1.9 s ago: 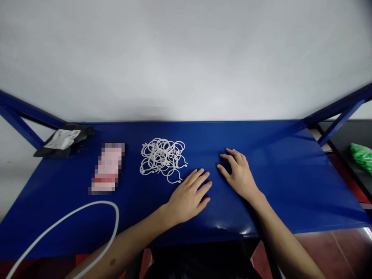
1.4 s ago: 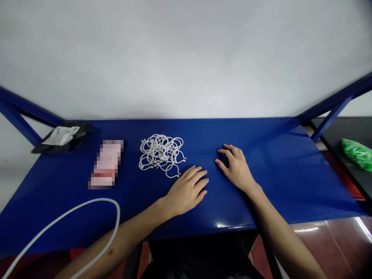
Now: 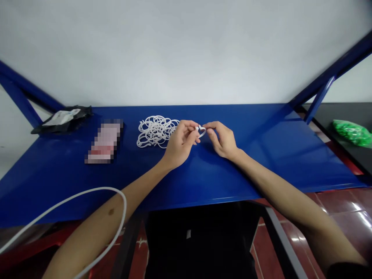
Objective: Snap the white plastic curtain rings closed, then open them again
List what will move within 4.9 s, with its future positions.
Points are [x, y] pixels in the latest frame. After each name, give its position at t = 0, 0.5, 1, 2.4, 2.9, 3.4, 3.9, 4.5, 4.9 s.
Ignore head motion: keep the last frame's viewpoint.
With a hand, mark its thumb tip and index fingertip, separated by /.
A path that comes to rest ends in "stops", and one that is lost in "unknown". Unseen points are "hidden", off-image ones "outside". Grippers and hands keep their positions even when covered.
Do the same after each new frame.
white plastic curtain ring: [199, 132] [199, 139] [199, 145] [227, 129] stops
white plastic curtain ring: hidden hidden hidden [195, 142] [196, 142] [198, 145] [205, 137] [231, 128] [230, 128]
left hand: [197, 133]/[198, 128] [197, 140]/[199, 136] [198, 144]/[202, 145] [193, 148]/[197, 146] [193, 140]/[194, 138] [195, 144]/[197, 144] [183, 136]/[191, 133] [176, 141]/[184, 141] [187, 141]/[195, 139]
right hand: [208, 131]/[203, 128] [203, 140]/[201, 139] [203, 146]/[201, 149] [199, 147]/[196, 138] [199, 146]/[200, 143] [200, 146]/[202, 149] [206, 135]/[207, 137] [229, 124]/[229, 126] [213, 131]/[211, 130]

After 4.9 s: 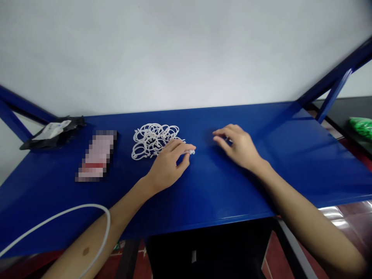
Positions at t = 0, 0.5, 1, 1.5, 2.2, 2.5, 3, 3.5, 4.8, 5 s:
white plastic curtain ring: [188, 152] [197, 156] [197, 157] [233, 133] [233, 134] [233, 134] [233, 134] [233, 134] hidden hidden
white plastic curtain ring: hidden hidden hidden hidden [194, 147] [200, 157] [197, 154] [198, 161] [233, 135] [233, 135]
left hand: [186, 152]/[195, 150] [193, 153]/[194, 153] [194, 157]/[198, 160] [182, 149]/[183, 147] [190, 151]/[191, 155] [195, 155]/[194, 158] [193, 153]/[194, 152] [195, 160]/[197, 163] [171, 138]/[170, 131] [169, 138]/[168, 137]
right hand: [215, 138]/[213, 137] [200, 155]/[199, 155] [199, 161]/[198, 162] [235, 128]/[235, 128] [207, 148]/[203, 142] [204, 151]/[204, 146] [202, 154]/[199, 153] [203, 159]/[200, 162] [237, 134]/[237, 134] [240, 136]/[240, 135]

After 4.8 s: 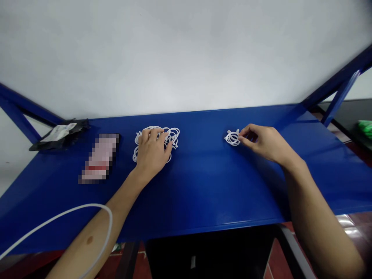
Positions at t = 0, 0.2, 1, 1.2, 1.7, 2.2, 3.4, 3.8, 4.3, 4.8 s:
white plastic curtain ring: hidden hidden [179, 142] [191, 151] [199, 155] [199, 161] [234, 136] hidden hidden hidden
white plastic curtain ring: hidden hidden hidden hidden hidden hidden hidden [177, 147] [196, 160] [198, 163]
left hand: [172, 141]/[171, 134] [170, 141]/[170, 140] [179, 146]/[178, 145] [193, 159]/[191, 157] [198, 166]/[199, 161] [193, 159]/[196, 158] [175, 149]/[178, 148] [180, 149]/[180, 151] [193, 158]/[195, 161] [195, 159]/[197, 158]
right hand: [238, 137]/[238, 138] [242, 140]/[241, 139] [206, 157]/[201, 149] [201, 163]/[191, 152] [204, 162]/[202, 159] [204, 163]/[202, 162] [237, 131]/[239, 131] [212, 150]/[211, 146] [202, 165]/[198, 161] [204, 162]/[202, 161]

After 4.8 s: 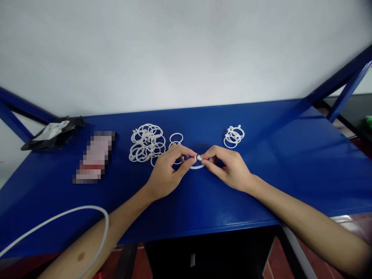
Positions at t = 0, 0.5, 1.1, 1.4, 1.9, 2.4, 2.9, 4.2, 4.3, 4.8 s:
white plastic curtain ring: [197, 163] [198, 167] [228, 133] [222, 130] stops
white plastic curtain ring: hidden hidden hidden hidden [197, 158] [201, 163] [200, 171] hidden hidden hidden
white plastic curtain ring: hidden hidden hidden hidden hidden [174, 145] [174, 145] [199, 156] [200, 160] [199, 168]
left hand: [194, 158]/[196, 157] [195, 164]/[201, 166] [190, 160]/[184, 157] [183, 156]/[186, 155] [192, 157]/[194, 154] [195, 161]/[198, 158] [196, 166]/[201, 170] [194, 160]/[195, 164] [194, 160]/[195, 161] [194, 166]/[198, 169]
right hand: [203, 161]/[201, 160] [204, 172]/[203, 174] [231, 127]/[231, 130] [236, 125]/[237, 125] [203, 162]/[199, 155] [205, 162]/[203, 161] [201, 171]/[202, 175] [209, 157]/[202, 150] [208, 160]/[202, 157] [203, 170]/[202, 171]

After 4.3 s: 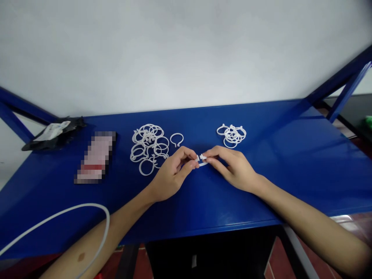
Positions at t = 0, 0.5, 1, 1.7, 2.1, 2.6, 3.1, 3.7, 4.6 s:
white plastic curtain ring: [202, 160] [200, 168] [227, 137] [239, 130] hidden hidden hidden hidden hidden
white plastic curtain ring: [177, 139] [177, 139] [177, 139] [179, 145] [202, 161] [201, 156] [200, 165] [223, 137] [219, 138]
left hand: [195, 160]/[196, 161] [195, 166]/[199, 169] [186, 151]/[184, 141] [181, 152]/[185, 150] [194, 161]/[199, 157] [193, 156]/[194, 149] [196, 164]/[200, 164] [178, 148]/[173, 141] [188, 153]/[193, 151]
right hand: [209, 160]/[203, 157] [205, 170]/[203, 171] [223, 138]/[225, 141] [234, 128]/[235, 126] [205, 164]/[199, 161] [207, 158]/[203, 156] [208, 165]/[205, 170] [221, 142]/[220, 140] [204, 164]/[199, 148]

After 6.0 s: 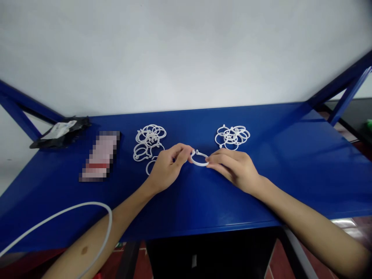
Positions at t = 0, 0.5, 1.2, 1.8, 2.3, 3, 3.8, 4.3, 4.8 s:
white plastic curtain ring: [199, 159] [204, 161] [206, 163] [233, 137] hidden hidden hidden hidden hidden
white plastic curtain ring: hidden hidden hidden hidden [183, 155] [197, 162] [202, 152] [201, 164] [198, 160]
white plastic curtain ring: hidden [177, 150] [177, 150] [178, 146] [181, 142] [197, 151] [180, 149] [171, 147] hidden
left hand: [189, 148]/[194, 153] [197, 159]/[198, 154] [200, 165]/[209, 164] [185, 155]/[189, 151] [177, 141]/[178, 137] [192, 153]/[192, 146] [179, 147]/[182, 146] [197, 157]/[196, 158] [196, 156]/[196, 155]
right hand: [210, 167]/[207, 164] [208, 164]/[207, 157] [209, 169]/[207, 169] [234, 140]/[236, 139] [228, 139]/[228, 137] [196, 175]/[195, 165] [207, 155]/[203, 157] [209, 167]/[199, 163] [204, 166]/[203, 160]

